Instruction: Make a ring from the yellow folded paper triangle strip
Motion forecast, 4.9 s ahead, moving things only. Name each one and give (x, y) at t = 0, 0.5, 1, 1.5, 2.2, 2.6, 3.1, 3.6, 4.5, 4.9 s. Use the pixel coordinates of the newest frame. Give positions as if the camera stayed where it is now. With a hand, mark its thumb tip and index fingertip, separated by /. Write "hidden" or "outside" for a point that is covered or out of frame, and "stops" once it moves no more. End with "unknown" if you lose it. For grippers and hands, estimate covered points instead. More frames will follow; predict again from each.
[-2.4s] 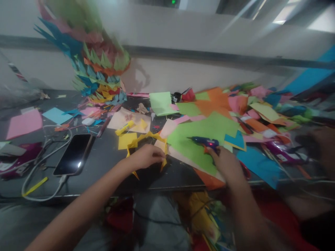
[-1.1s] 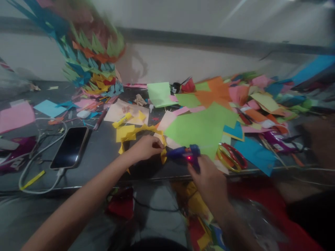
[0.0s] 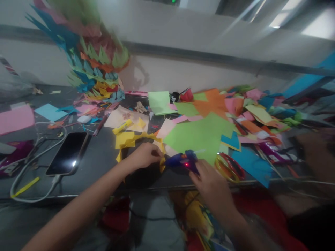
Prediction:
yellow folded paper triangle strip: (144, 136) (145, 136) (144, 135) (143, 136) (141, 136) (142, 136) (139, 146) stops
blue hot glue gun: (184, 160) (187, 160) (181, 162) (192, 163) (188, 142) (198, 146) stops
left hand: (159, 158)/(161, 158) (161, 159)/(163, 159) (161, 159)/(163, 159) (158, 158)/(160, 158) (98, 161)/(114, 161) (110, 168)/(116, 167) (127, 159)/(124, 160) (129, 160)/(126, 161) (132, 161)/(128, 164) (131, 162)/(128, 163)
right hand: (193, 168)/(190, 163) (197, 167)/(193, 159) (193, 167)/(189, 161) (196, 172)/(200, 164) (189, 152)/(181, 153) (166, 154)/(167, 155) (152, 153)/(153, 155) (148, 156)/(150, 157) (148, 157)/(149, 159) (140, 163)/(142, 160)

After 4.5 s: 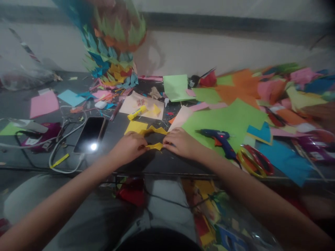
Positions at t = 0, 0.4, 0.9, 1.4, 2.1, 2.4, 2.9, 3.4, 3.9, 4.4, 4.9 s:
yellow folded paper triangle strip: (154, 136) (154, 136) (154, 138) (154, 151) (152, 150) (153, 153) (152, 148) (153, 152) stops
left hand: (148, 148)/(144, 150) (148, 148)/(145, 149) (147, 154)/(148, 154) (149, 167)/(152, 156) (152, 171)/(154, 158) (153, 173)/(153, 157) (162, 169)/(150, 149) (141, 171)/(141, 171) (109, 146)/(108, 145) (114, 151)/(116, 149) (118, 153)/(121, 149)
right hand: (164, 145)/(165, 147) (156, 150)/(158, 147) (160, 153)/(157, 152) (161, 166)/(157, 156) (160, 164)/(155, 152) (159, 167)/(155, 158) (165, 169)/(157, 157) stops

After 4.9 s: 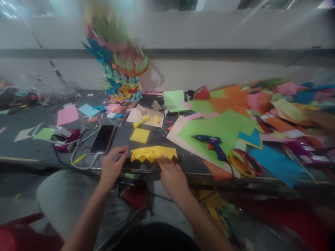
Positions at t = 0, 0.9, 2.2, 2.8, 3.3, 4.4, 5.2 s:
yellow folded paper triangle strip: (154, 153) (155, 155) (158, 152) (155, 157) (159, 153) (163, 133) (158, 141)
left hand: (126, 151)/(128, 149) (134, 161)/(137, 153) (146, 157)/(142, 160) (137, 150)/(140, 152) (138, 154)/(144, 153) (163, 147)/(160, 148) (148, 150)/(148, 140)
right hand: (163, 169)/(157, 158) (156, 157)/(152, 151) (147, 149)/(141, 143) (173, 159)/(165, 157) (182, 155)/(178, 153) (180, 128)/(177, 123) (181, 138)/(170, 134)

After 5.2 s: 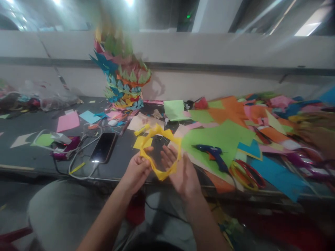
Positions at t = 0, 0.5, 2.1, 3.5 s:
yellow folded paper triangle strip: (161, 152) (156, 158) (154, 159) (163, 159)
left hand: (151, 161)/(150, 150) (137, 153)/(137, 145) (140, 153)/(140, 144) (152, 162)/(145, 145)
right hand: (183, 149)/(171, 145) (174, 166)/(168, 161) unknown

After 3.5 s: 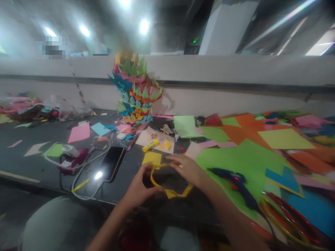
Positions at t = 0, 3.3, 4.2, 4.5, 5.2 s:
yellow folded paper triangle strip: (171, 181) (177, 172) stops
red paper sheet: (213, 120) hidden (186, 197) (172, 188) (173, 201)

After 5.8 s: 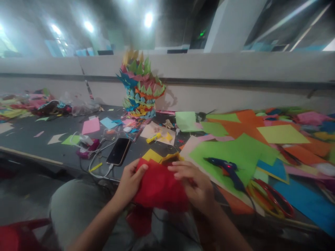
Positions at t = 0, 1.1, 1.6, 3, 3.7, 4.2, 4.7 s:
red paper sheet: (161, 186) (167, 186) (166, 191) (210, 198) (171, 208) (161, 212) (193, 215)
left hand: (148, 163)/(146, 170) (136, 140)/(134, 133) (163, 164)/(164, 162) unknown
right hand: (178, 174)/(173, 177) (202, 205)/(192, 207) (193, 190)/(188, 193) (218, 167)/(219, 172) (181, 193)/(181, 183) (168, 187)/(179, 197) (196, 179)/(196, 188)

